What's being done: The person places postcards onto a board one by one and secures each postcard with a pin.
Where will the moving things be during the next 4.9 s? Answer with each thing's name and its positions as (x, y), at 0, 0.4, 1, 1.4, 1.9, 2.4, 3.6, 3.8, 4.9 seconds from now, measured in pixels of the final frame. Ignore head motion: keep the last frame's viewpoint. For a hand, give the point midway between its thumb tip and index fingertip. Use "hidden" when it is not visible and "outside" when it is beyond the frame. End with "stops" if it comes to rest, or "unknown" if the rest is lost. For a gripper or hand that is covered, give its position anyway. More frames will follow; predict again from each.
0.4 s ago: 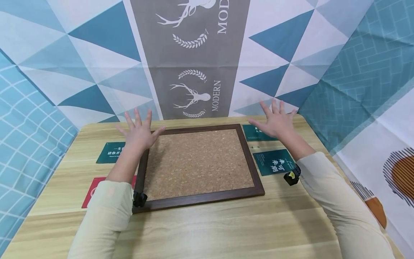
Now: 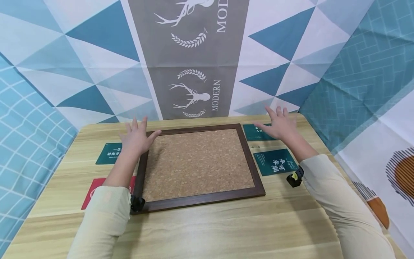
teal postcard with white Chinese text: (261, 133) (261, 133) (261, 133) (261, 133) (260, 132) (261, 132) (263, 131) (264, 129) (251, 127)
left hand: (148, 123) (144, 128) (143, 135) (143, 142) (141, 147) stops

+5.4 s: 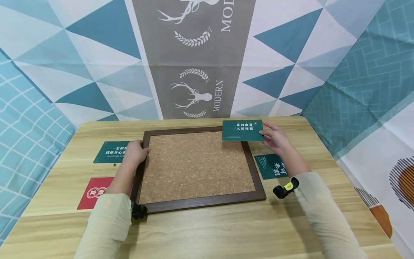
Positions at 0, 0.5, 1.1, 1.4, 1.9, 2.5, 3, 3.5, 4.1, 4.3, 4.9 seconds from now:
teal postcard with white Chinese text: (243, 130) (232, 133) (220, 135) (216, 137) (209, 137) (200, 139) (193, 140) (185, 142) (179, 144) stops
right hand: (258, 127) (246, 128) (235, 131) (230, 132) (223, 132) (214, 134) (206, 136) (198, 137) (191, 138) (190, 138) (189, 142)

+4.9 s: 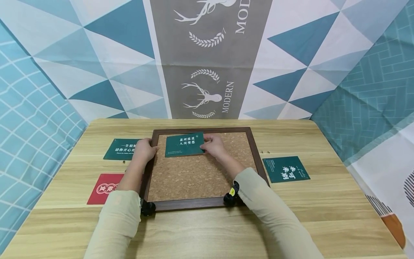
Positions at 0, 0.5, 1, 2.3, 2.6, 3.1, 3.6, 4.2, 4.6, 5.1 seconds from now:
right hand: (198, 142) (198, 143) (200, 142) (229, 133) (236, 132) (248, 132) (262, 134) (270, 141) (270, 146) (269, 151)

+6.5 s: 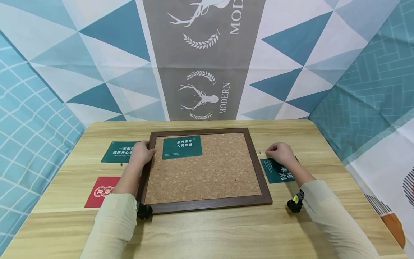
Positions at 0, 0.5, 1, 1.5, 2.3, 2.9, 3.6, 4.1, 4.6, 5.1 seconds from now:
small brass thumbtack: (266, 153) (263, 146) (259, 141) (253, 138) (246, 137) (242, 136) (236, 137) (232, 138) (228, 139) (225, 141)
left hand: (147, 146) (147, 145) (147, 146) (147, 144) (150, 145) (154, 143) (158, 142) (162, 141) (167, 141) (171, 142)
right hand: (265, 153) (263, 146) (258, 141) (252, 138) (244, 138) (240, 137) (234, 138) (229, 138) (226, 139) (222, 141)

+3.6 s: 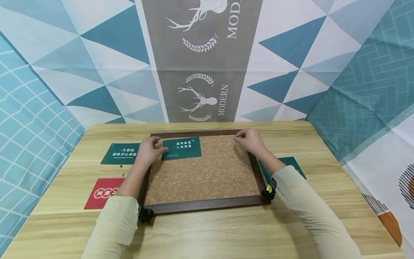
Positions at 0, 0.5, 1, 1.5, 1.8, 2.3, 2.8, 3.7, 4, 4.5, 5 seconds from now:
small brass thumbtack: (234, 138) (230, 139) (227, 140) (224, 142) (221, 142) (218, 143) (215, 145) (206, 151) (203, 153) (199, 154) (198, 154)
left hand: (157, 143) (162, 143) (166, 143) (170, 143) (173, 144) (177, 145) (183, 146) (187, 149) stops
right hand: (232, 139) (228, 139) (224, 140) (221, 142) (218, 142) (215, 144) (211, 145) (202, 151) (200, 154) (196, 156) (196, 156)

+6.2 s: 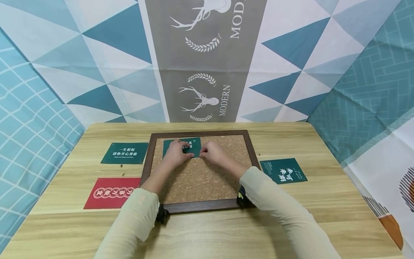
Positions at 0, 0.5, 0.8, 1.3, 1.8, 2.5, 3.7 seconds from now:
left hand: (187, 151) (187, 150) (187, 151) (187, 151) (187, 151) (187, 151) (179, 147)
right hand: (196, 156) (196, 156) (196, 157) (197, 156) (196, 156) (197, 155) (212, 144)

